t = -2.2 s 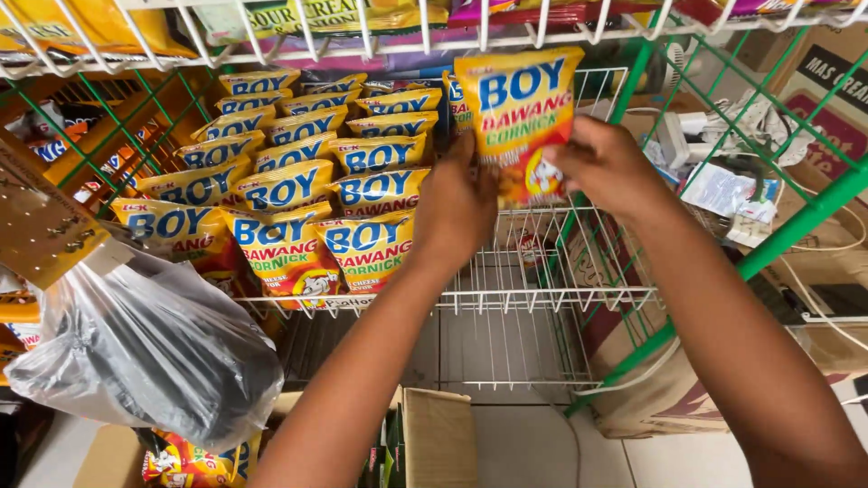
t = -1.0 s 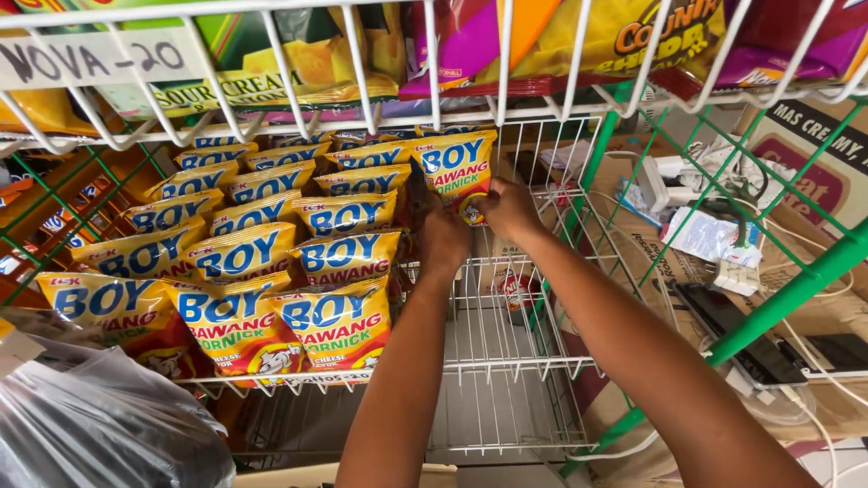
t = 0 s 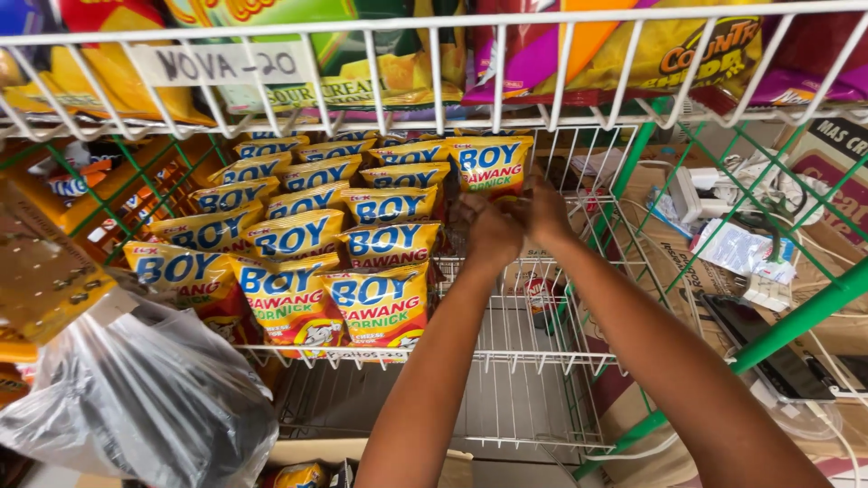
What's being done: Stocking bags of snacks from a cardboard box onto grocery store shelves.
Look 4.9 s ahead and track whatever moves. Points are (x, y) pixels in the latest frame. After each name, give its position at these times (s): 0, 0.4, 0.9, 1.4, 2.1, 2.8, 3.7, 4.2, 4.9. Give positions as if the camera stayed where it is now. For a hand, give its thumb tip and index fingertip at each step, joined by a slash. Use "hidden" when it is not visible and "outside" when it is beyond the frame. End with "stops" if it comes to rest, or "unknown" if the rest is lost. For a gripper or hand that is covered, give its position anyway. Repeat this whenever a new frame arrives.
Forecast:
yellow Boy Bawang Cornick bag: (491, 169) (495, 144) stops
yellow Boy Bawang Cornick bag: hidden outside outside outside outside outside (502, 185) (503, 188) (505, 196)
left hand: (512, 213)/(465, 193) (471, 447)/(480, 371) outside outside outside outside (501, 207)/(492, 197) (496, 211)/(491, 201) (512, 261)/(496, 218)
right hand: (504, 201)/(514, 183) (533, 244)/(532, 199) outside outside outside outside (519, 203)/(523, 181) (519, 206)/(523, 188) (537, 216)/(541, 201)

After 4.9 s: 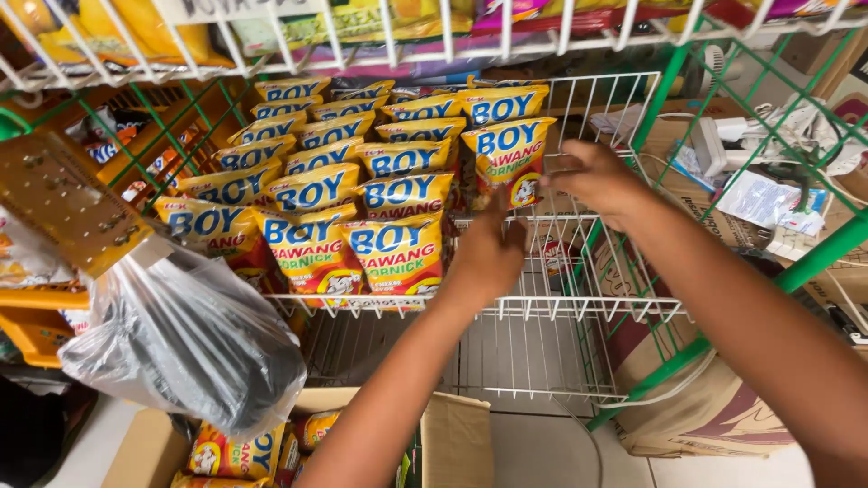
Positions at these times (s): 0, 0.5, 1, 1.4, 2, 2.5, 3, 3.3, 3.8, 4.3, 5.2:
yellow Boy Bawang Cornick bag: (217, 481) (217, 481) outside outside (356, 484) (514, 289) (510, 160) (503, 172) (502, 168) (510, 168) hidden
left hand: (516, 224)/(502, 183) outside/(322, 459) outside outside outside/(301, 480) (485, 336)/(464, 291) (502, 164)/(497, 146) (501, 173)/(468, 131) (519, 205)/(484, 179) (516, 212)/(482, 182) (235, 481)/(249, 463)
right hand: (543, 183)/(548, 169) (395, 487)/(374, 462) outside outside outside/(368, 439) (547, 328)/(561, 248) (530, 175)/(553, 145) (519, 186)/(546, 156) (513, 184)/(542, 155) (518, 184)/(545, 155) outside/(311, 478)

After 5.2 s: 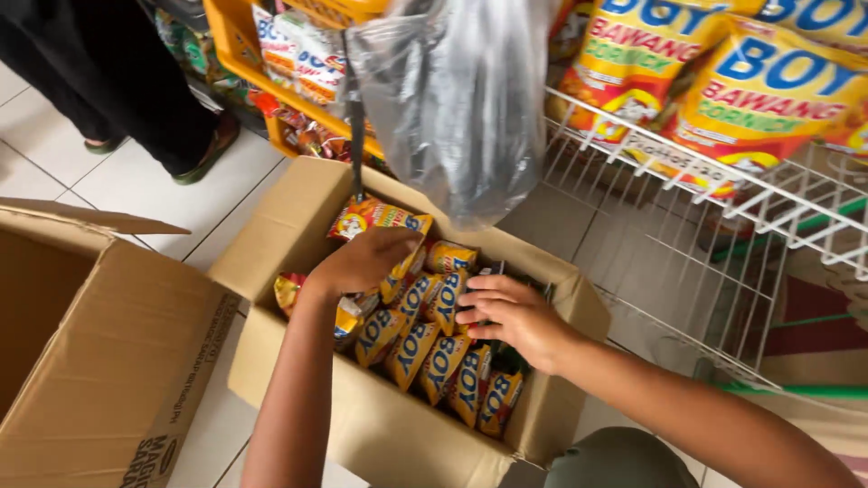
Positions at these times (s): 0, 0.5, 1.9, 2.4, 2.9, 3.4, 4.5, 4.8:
yellow Boy Bawang Cornick bag: (380, 221) (388, 223) (492, 274) (654, 306) outside outside outside outside
left hand: (414, 251)/(421, 243) (364, 221)/(369, 205) (476, 286)/(486, 261) (621, 325)/(621, 273) outside outside outside outside
right hand: (484, 299)/(469, 285) (409, 254)/(406, 256) (529, 297)/(528, 268) (662, 349)/(681, 282) outside outside outside outside

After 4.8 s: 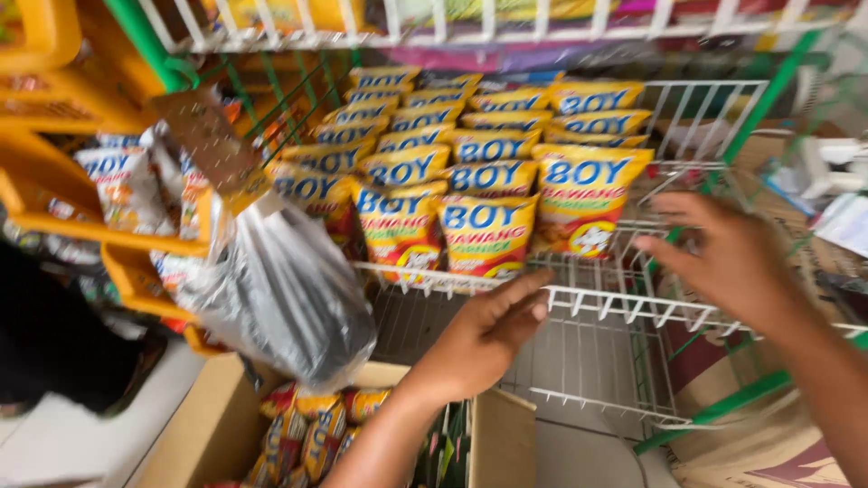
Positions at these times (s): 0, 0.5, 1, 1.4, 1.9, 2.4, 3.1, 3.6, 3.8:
yellow Boy Bawang Cornick bag: outside outside outside outside (273, 456) (388, 454) (659, 234) (625, 214) (623, 219)
left hand: (542, 312)/(548, 281) (323, 446)/(339, 426) outside/(264, 471) outside/(257, 453) (285, 450)/(277, 436) (381, 472)/(390, 440) (606, 276)/(588, 227) (602, 262)/(584, 227) (610, 268)/(593, 234)
right hand: (643, 248)/(659, 203) (402, 482)/(384, 467) outside outside/(291, 473) (320, 474)/(319, 438) (417, 478)/(413, 444) (655, 274)/(660, 234) (631, 247)/(635, 226) (630, 251)/(633, 220)

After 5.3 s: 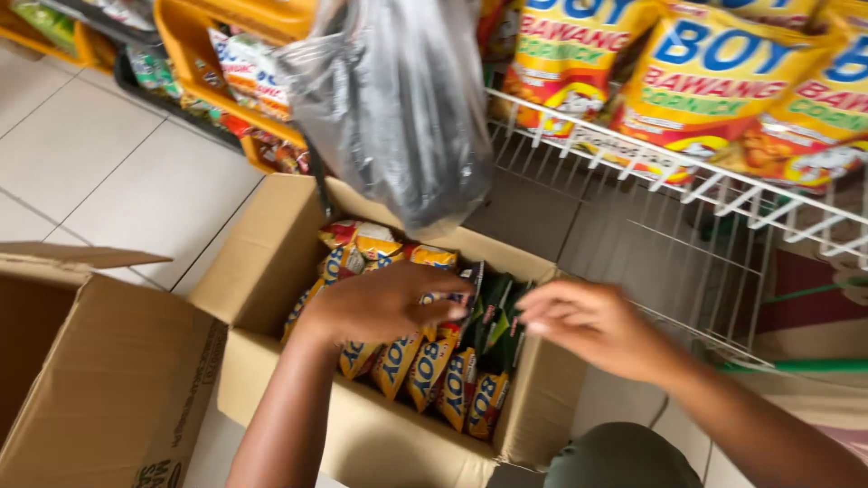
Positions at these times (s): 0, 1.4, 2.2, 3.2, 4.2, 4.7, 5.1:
yellow Boy Bawang Cornick bag: (433, 258) (435, 271) (444, 270) (512, 295) outside (835, 135) (810, 146)
left hand: (461, 316)/(471, 296) (392, 286)/(395, 256) (442, 298)/(430, 259) (530, 314)/(521, 286) outside/(854, 127) outside (850, 149)/(820, 110)
right hand: (537, 329)/(525, 308) (469, 268)/(451, 256) (472, 281)/(471, 253) (551, 347)/(555, 295) outside (865, 188)/outside (842, 202)/(856, 165)

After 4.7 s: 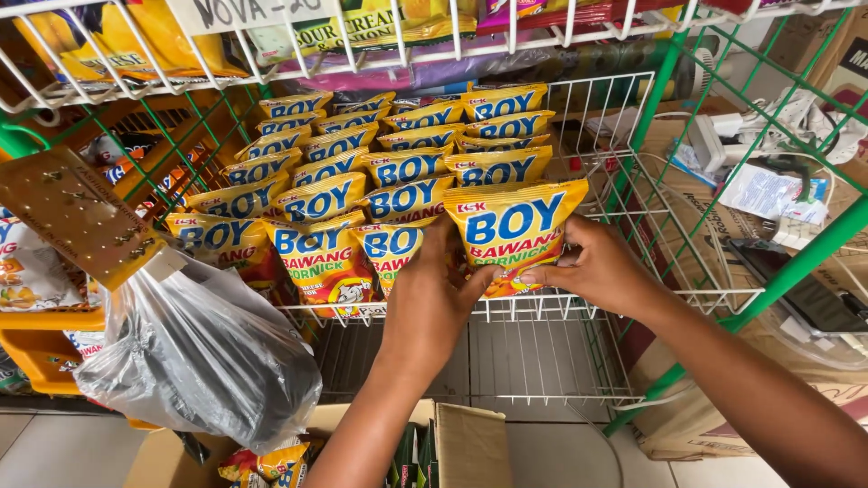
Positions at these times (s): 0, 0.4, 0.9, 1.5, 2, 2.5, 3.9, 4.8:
yellow Boy Bawang Cornick bag: (513, 240) (513, 246) (499, 264) (511, 265) (505, 261) (494, 261) stops
left hand: (493, 269)/(452, 219) (490, 269)/(462, 251) (474, 283)/(449, 264) (485, 262)/(479, 217) (472, 274)/(463, 223) (408, 407)/(405, 380) (384, 375)/(384, 344) (400, 307)/(423, 275)
right hand: (530, 277)/(528, 236) (530, 288)/(529, 258) (519, 295)/(531, 268) (528, 295)/(530, 285) (551, 278)/(541, 274) (550, 104)/(546, 118) (575, 102)/(561, 99) (515, 315)/(488, 317)

